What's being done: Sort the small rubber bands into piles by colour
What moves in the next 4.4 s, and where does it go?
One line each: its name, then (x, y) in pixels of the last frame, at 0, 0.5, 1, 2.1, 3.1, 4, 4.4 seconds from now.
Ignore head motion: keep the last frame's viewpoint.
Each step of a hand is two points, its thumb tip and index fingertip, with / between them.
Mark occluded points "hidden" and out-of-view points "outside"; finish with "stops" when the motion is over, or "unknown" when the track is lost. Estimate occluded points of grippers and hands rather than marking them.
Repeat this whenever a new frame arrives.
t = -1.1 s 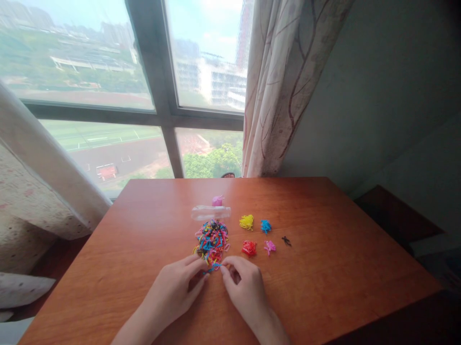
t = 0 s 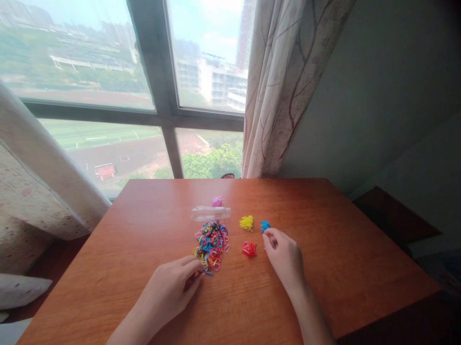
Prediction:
blue rubber band: (208, 274) (208, 274) (209, 271) (268, 224) hidden hidden hidden
pink rubber band: hidden hidden hidden hidden (217, 268) (217, 270) (260, 253)
left hand: (196, 275)/(204, 277) (198, 272)/(205, 274) (199, 271)/(206, 275) (271, 227)/(269, 216) (192, 265)/(195, 265) (195, 266)/(195, 273) (196, 266)/(201, 263)
right hand: (267, 235)/(264, 237) (231, 275)/(226, 280) (231, 277)/(227, 283) (234, 279)/(228, 281) (227, 275)/(224, 277) (225, 271)/(222, 276) (266, 256)/(263, 262)

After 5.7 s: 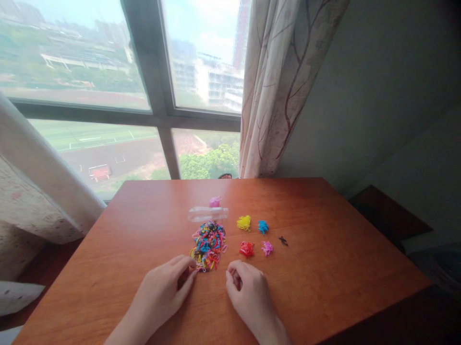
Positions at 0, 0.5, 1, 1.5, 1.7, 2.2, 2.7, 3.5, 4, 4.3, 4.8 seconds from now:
pink rubber band: (200, 270) (200, 269) (244, 245) (266, 243) hidden hidden hidden hidden hidden hidden hidden
red rubber band: hidden hidden hidden hidden hidden hidden (211, 260) (249, 251) (246, 253) hidden hidden
left hand: (193, 272)/(196, 274) (193, 271)/(197, 274) (236, 252)/(239, 257) (261, 244)/(263, 241) (245, 239)/(248, 238) (186, 257)/(187, 259) (190, 261)/(191, 267) (196, 267)/(200, 272) (196, 267)/(200, 272) (196, 270)/(201, 275) (198, 272)/(201, 279)
right hand: (234, 276)/(230, 281) (231, 277)/(229, 284) (233, 279)/(228, 281) (231, 277)/(227, 282) (231, 277)/(227, 283) (229, 275)/(225, 280) (218, 268)/(213, 270) (253, 254)/(250, 255) (250, 259)/(246, 258) (225, 274)/(222, 274) (225, 270)/(219, 274)

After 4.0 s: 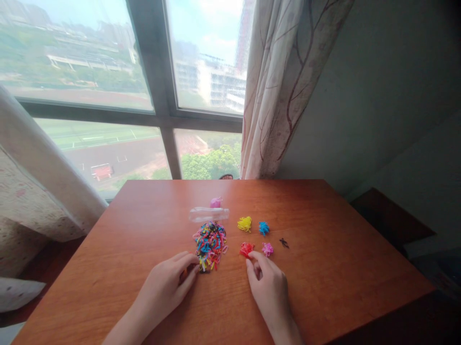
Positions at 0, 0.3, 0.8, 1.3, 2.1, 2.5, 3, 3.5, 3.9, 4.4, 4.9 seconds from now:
red rubber band: hidden (217, 265) (216, 264) (232, 266) (245, 254) hidden hidden hidden hidden hidden hidden
blue rubber band: hidden hidden hidden hidden (193, 261) (192, 262) (198, 260) (196, 262) (196, 263) (226, 250) (266, 225)
left hand: (197, 268)/(200, 273) (197, 271)/(201, 275) (198, 272)/(202, 279) (196, 272)/(201, 278) (190, 264)/(191, 268) (186, 264)/(189, 266) (193, 268)/(197, 272) (190, 266)/(197, 262) (191, 267)/(197, 267) (219, 249)/(223, 251) (266, 225)/(264, 216)
right hand: (250, 261)/(247, 259) (225, 275)/(222, 275) (225, 271)/(220, 275) (236, 268)/(232, 275) (248, 260)/(243, 265) (225, 279)/(219, 284) stops

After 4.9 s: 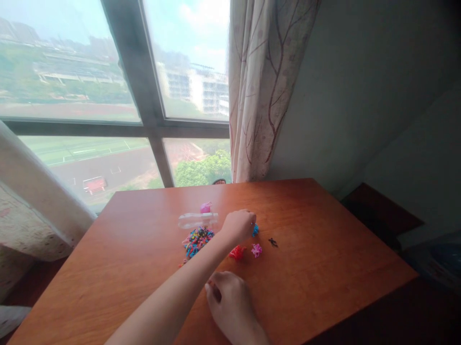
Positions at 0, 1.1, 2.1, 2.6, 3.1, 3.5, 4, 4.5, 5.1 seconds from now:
black rubber band: hidden hidden hidden (202, 239) (193, 248) stops
left hand: (255, 226)/(254, 218) (180, 255)/(185, 257) (183, 259)/(188, 261) (183, 258)/(188, 257) (189, 257)/(193, 255) (189, 256)/(191, 258) (189, 256)/(192, 258) (188, 255)/(188, 259) (190, 258)/(193, 246)
right hand: (213, 287)/(208, 292) (208, 252)/(203, 247) (207, 239)/(201, 230) (205, 240)/(202, 241) (198, 250)/(193, 253) (198, 250)/(195, 253) (197, 249)/(193, 249) (199, 250)/(195, 253) (199, 251)/(194, 254)

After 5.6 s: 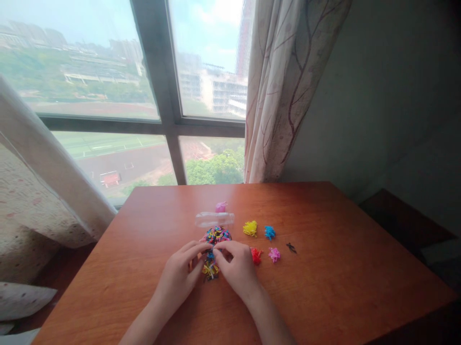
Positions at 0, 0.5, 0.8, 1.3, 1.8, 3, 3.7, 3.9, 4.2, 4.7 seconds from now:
black rubber band: (212, 247) (213, 245) (241, 242) (294, 246) (289, 249) hidden hidden hidden hidden hidden
black rubber band: hidden hidden (207, 279) (207, 279) (207, 279) (217, 283) (292, 252) (291, 251) hidden hidden
left hand: (204, 255)/(214, 250) (202, 256)/(208, 249) (200, 256)/(206, 246) (201, 256)/(205, 251) (201, 256)/(205, 252) (203, 285)/(205, 285) (202, 281)/(204, 285) (201, 279)/(203, 279) (203, 274)/(205, 275) (201, 275)/(205, 276)
right hand: (216, 251)/(210, 254) (219, 248)/(214, 250) (248, 243)/(243, 245) (300, 248)/(298, 250) (290, 257)/(288, 257) (227, 284)/(223, 290) (298, 253)/(297, 256) (297, 254)/(296, 255) (289, 257)/(288, 258) (262, 269)/(256, 273)

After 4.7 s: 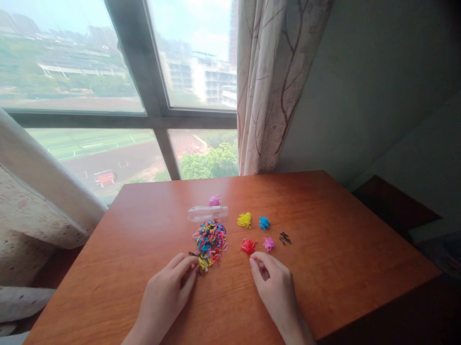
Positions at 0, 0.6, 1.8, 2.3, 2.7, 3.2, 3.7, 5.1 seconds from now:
black rubber band: hidden (204, 276) (204, 276) (204, 276) (204, 275) (235, 260) (286, 239) hidden
left hand: (195, 269)/(199, 269) (195, 265)/(197, 267) (215, 239)/(217, 239) (195, 268)/(199, 268) (194, 269)/(198, 269) (195, 270)/(200, 271) (195, 270)/(201, 268) (196, 271)/(201, 274)
right hand: (255, 260)/(250, 263) (235, 274)/(230, 282) (234, 278)/(228, 284) (225, 280)/(222, 286) (214, 277)/(208, 280) (243, 260)/(239, 265) (293, 240)/(290, 240) (232, 277)/(226, 282)

